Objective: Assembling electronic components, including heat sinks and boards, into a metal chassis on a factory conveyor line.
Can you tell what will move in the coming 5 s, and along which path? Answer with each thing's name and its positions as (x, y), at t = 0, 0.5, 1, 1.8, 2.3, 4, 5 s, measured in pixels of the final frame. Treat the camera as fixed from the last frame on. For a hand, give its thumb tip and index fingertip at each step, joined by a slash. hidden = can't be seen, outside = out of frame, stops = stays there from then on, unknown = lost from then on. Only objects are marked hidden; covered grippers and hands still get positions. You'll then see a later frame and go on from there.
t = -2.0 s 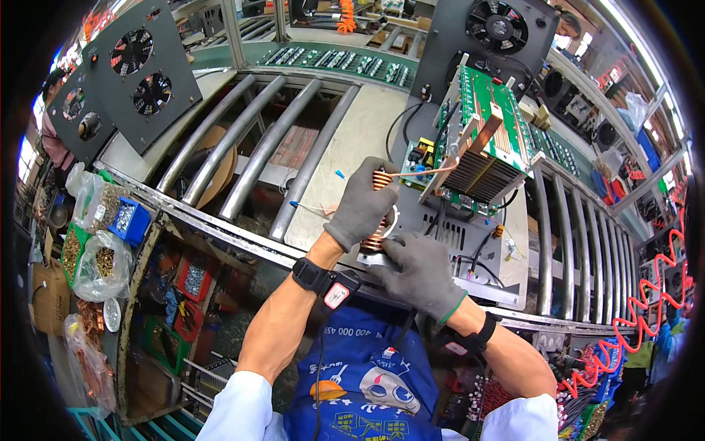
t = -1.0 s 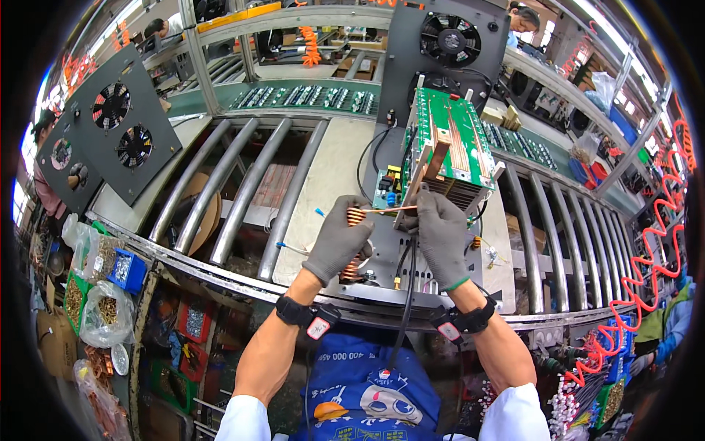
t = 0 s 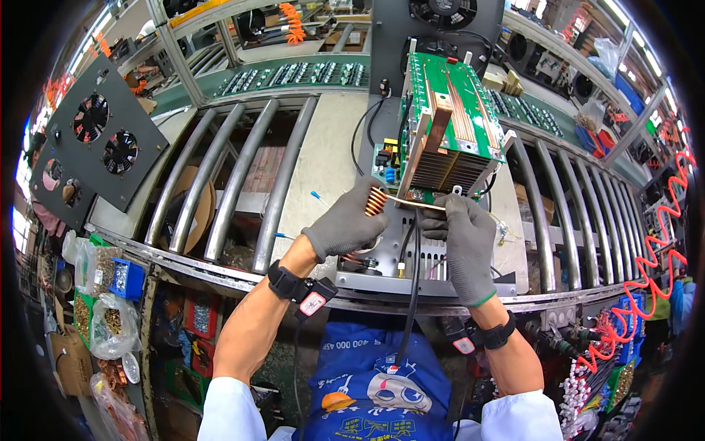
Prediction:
copper coil inductor with long lead: (373, 209) (378, 205) (351, 198) (338, 200) (331, 210) (264, 208) (315, 207)
left hand: (384, 219)/(382, 196) (386, 218)/(386, 193) (365, 212)/(362, 190) (347, 199)/(351, 173) (404, 197)/(402, 190) (344, 196)/(329, 197) (394, 197)/(389, 197)
right hand: (453, 195)/(436, 204) (456, 196)/(437, 207) (492, 242)/(492, 233) (423, 217)/(415, 217) (409, 204)/(406, 201) (350, 187)/(345, 186) (401, 193)/(395, 192)

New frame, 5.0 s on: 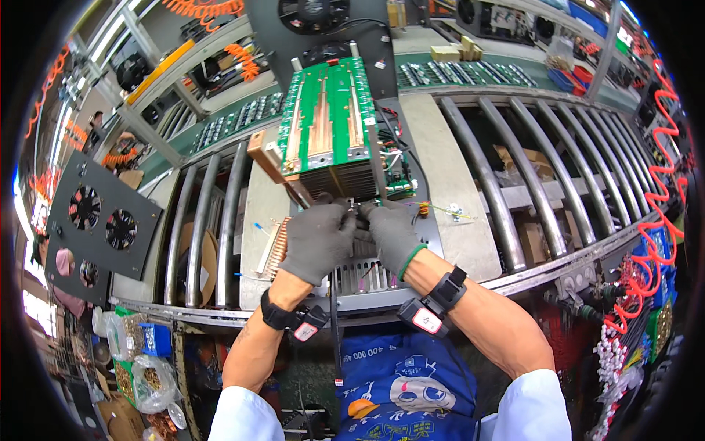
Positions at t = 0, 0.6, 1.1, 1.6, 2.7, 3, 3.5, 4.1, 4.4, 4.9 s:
copper coil inductor with long lead: (279, 245) (283, 238) (292, 233) (291, 232) (292, 231) (292, 230) (287, 234) (295, 233) (294, 260) (294, 259)
left hand: (351, 214)/(346, 214) (346, 218)/(346, 217) (306, 226)/(316, 205) (302, 237)/(297, 214) unknown
right hand: (363, 204)/(359, 205) (364, 204)/(358, 203) (365, 208)/(356, 207) (369, 209)/(362, 208) (365, 236)/(366, 238) (375, 249)/(379, 238) (338, 242)/(337, 226) (333, 224)/(342, 225) (323, 223)/(334, 225) (324, 226)/(337, 231)

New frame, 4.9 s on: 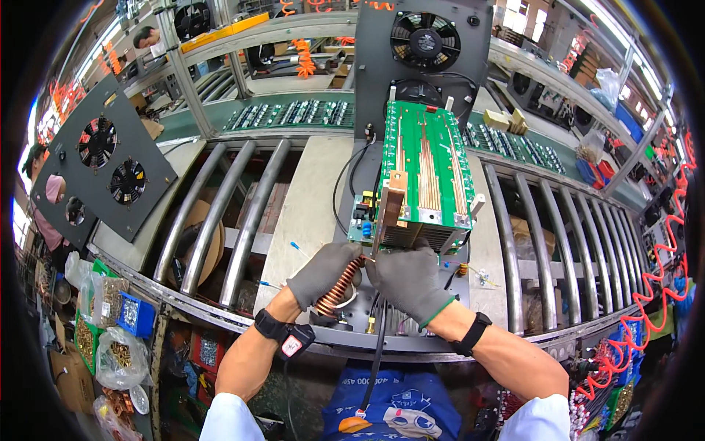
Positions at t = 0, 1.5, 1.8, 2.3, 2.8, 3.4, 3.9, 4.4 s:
copper coil inductor with long lead: (339, 287) (351, 287) (352, 281) (346, 279) (364, 279) (351, 278) (353, 277) (346, 277)
left hand: (357, 243)/(364, 264) (369, 245)/(375, 267) (368, 242)/(373, 266) (362, 238)/(366, 264) (401, 266)/(401, 252) (407, 265)/(403, 246) (427, 274)/(420, 274) (415, 268)/(409, 268)
right hand: (379, 263)/(389, 271) (387, 278)/(391, 275) (433, 275)/(438, 262) (433, 301)/(430, 294) (430, 280)/(430, 278) (429, 261)/(425, 257) (435, 256)/(430, 254) (427, 255)/(422, 253)

